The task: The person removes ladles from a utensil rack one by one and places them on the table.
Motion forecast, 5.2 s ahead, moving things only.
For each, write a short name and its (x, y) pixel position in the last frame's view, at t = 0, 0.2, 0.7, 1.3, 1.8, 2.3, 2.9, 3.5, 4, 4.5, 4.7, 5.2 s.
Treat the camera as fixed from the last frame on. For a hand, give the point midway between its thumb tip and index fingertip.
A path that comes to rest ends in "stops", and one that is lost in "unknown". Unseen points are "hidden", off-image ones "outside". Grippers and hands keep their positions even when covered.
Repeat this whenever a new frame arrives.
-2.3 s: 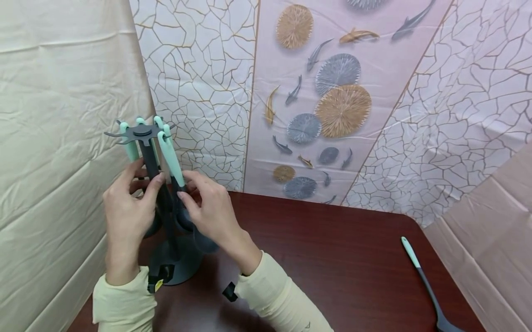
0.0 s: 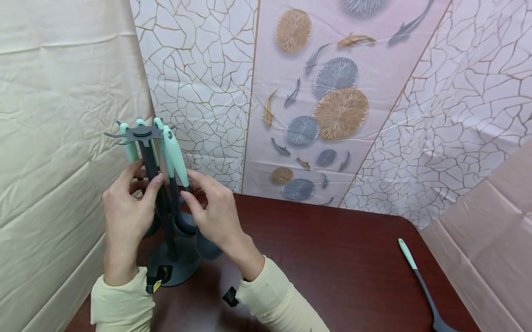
gray spatula with mint handle: (188, 189) (189, 188) (191, 188) (197, 187) (203, 188) (207, 188) (217, 189) (232, 189) (242, 188) (250, 188) (255, 188) (267, 191)
right hand: (190, 182) (191, 181) (193, 180) (198, 180) (204, 181) (209, 181) (218, 181) (235, 182) (244, 181) (252, 181) (256, 181) (269, 184)

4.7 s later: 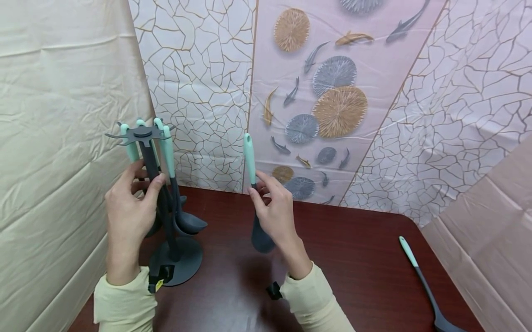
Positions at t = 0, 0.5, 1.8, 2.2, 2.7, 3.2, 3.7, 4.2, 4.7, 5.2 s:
gray spatula with mint handle: (254, 187) (267, 190) (307, 194) (314, 196) (325, 198) (332, 201) (349, 204) (364, 207) (375, 211) (381, 217)
right hand: (256, 180) (269, 183) (309, 187) (316, 188) (327, 189) (335, 192) (353, 196) (367, 198) (378, 203) (383, 209)

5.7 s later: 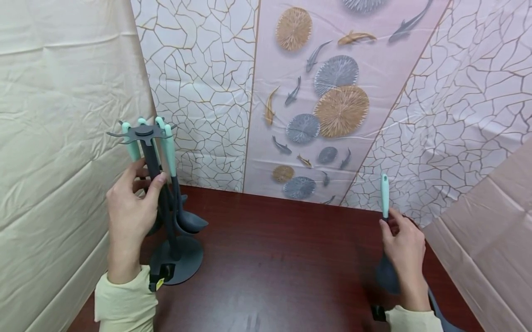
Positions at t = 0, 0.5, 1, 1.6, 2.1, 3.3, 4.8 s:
gray spatula with mint handle: (386, 221) (384, 228) (387, 235) (387, 242) (385, 248) (389, 259) (385, 263)
right hand: (388, 213) (387, 221) (390, 229) (391, 237) (389, 244) (392, 256) (391, 262)

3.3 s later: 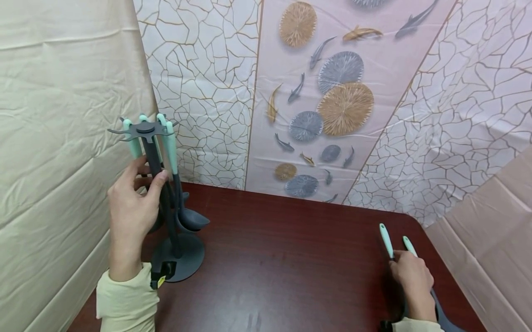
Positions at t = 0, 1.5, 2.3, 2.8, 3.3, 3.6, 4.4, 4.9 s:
gray spatula with mint handle: (392, 259) (381, 261) (383, 263) (377, 262) (372, 255) (370, 251) stops

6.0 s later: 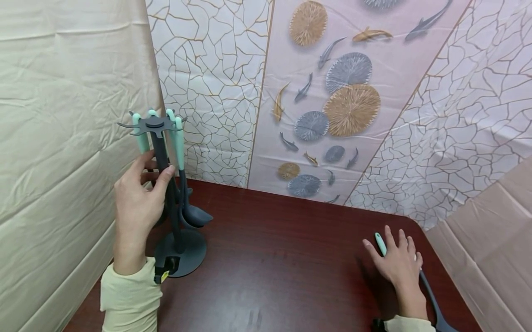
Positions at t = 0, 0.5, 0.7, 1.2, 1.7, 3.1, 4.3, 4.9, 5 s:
left hand: (174, 158) (173, 158) (173, 158) (173, 158) (173, 159) (177, 167) (183, 164) stops
right hand: (381, 231) (378, 224) (375, 221) (367, 216) (360, 211) (336, 206) unknown

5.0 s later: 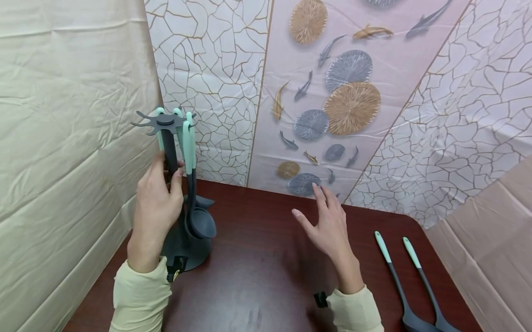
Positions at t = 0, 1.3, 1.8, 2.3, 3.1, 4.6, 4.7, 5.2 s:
right hand: (309, 198) (282, 177) (265, 170) (250, 164) (225, 152) (195, 150) stops

